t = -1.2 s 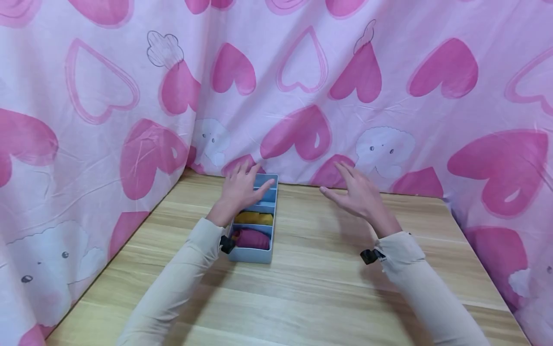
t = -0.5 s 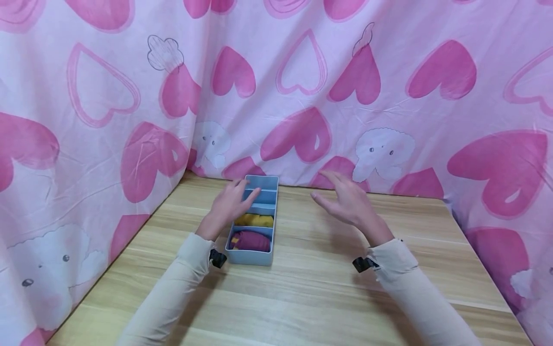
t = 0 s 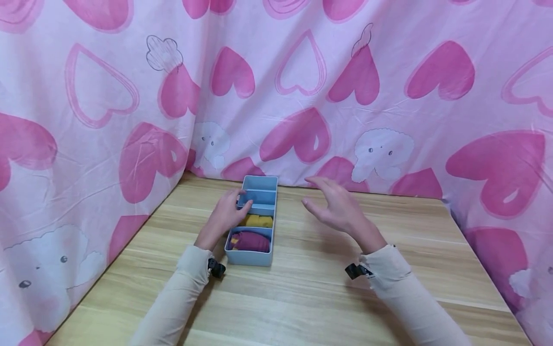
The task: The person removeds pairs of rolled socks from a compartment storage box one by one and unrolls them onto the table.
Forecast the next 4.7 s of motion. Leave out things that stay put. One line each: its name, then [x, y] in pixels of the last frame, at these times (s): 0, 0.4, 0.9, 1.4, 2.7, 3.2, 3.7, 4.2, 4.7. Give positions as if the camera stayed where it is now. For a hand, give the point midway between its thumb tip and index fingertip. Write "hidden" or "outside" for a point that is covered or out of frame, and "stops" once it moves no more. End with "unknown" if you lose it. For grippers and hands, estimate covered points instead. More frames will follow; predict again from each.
right hand: [304, 190] [296, 197] [282, 209] [266, 227] [254, 247] [254, 248] [253, 249] [254, 247] [255, 240]

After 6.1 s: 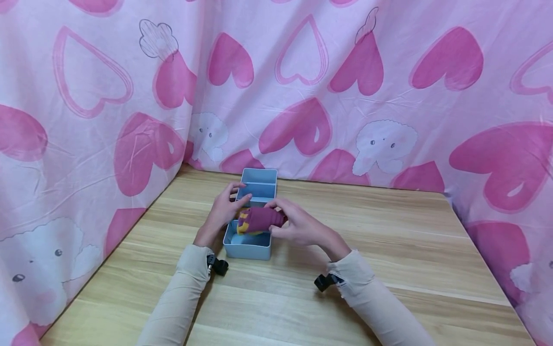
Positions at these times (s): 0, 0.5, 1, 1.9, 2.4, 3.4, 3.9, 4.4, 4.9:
maroon and purple striped pair of socks: [261, 220] [269, 216] [280, 212] [308, 229] [310, 228] [313, 221] [312, 221] stops
left hand: [248, 191] [247, 190] [248, 190] [249, 190] [247, 188] [316, 241] [318, 245] stops
right hand: [267, 221] [274, 218] [285, 214] [313, 230] [319, 226] [317, 223] [319, 219] stops

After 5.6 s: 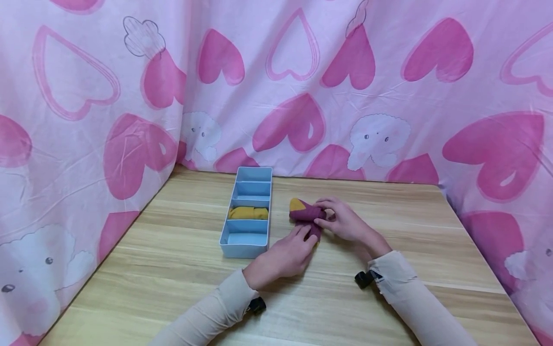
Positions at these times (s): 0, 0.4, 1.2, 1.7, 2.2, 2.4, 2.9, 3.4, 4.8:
left hand: [316, 248] [318, 249] [318, 254] [319, 257] [319, 260] stops
right hand: [316, 215] [315, 216] [315, 214] [315, 212] [316, 210] [317, 210] [316, 208] [315, 202] [312, 195]

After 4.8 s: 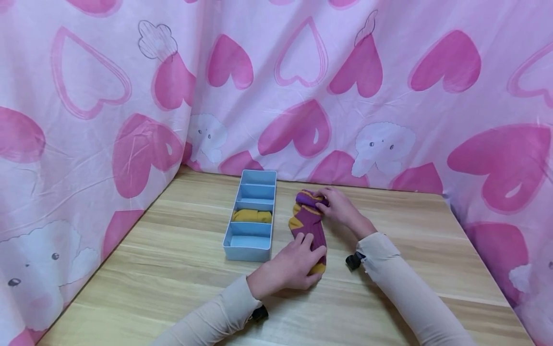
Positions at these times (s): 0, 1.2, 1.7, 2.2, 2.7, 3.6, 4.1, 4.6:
left hand: [324, 269] [323, 271] [324, 273] [324, 273] [324, 272] [328, 252] [318, 223] [311, 223]
right hand: [316, 200] [318, 196] [320, 193] [323, 194] [327, 196] [318, 210] [316, 218] [323, 215]

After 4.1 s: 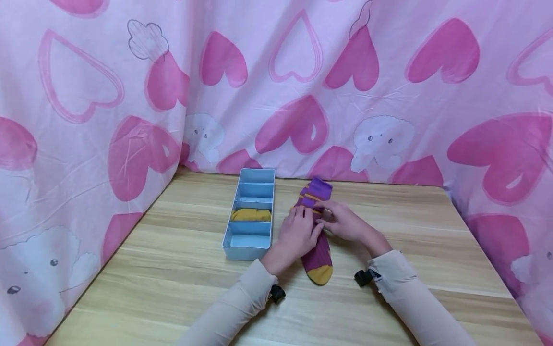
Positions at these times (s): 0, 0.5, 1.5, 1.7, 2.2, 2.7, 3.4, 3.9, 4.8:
left hand: [318, 220] [310, 220] [307, 227] [306, 228] [305, 230] [302, 233] [304, 230] [305, 210] [265, 190]
right hand: [316, 215] [323, 212] [331, 217] [333, 218] [338, 218] [334, 215] [331, 214] [321, 206] [293, 207]

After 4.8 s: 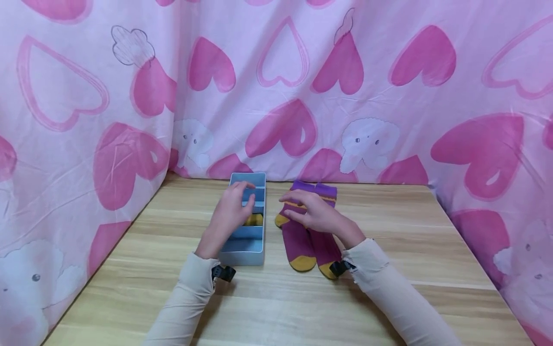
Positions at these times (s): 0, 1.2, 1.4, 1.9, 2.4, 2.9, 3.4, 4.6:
mustard yellow rolled socks: [252, 219] [252, 219] [252, 219] [241, 219] stops
left hand: [256, 193] [231, 195] stops
right hand: [284, 210] [251, 216] [249, 217] stops

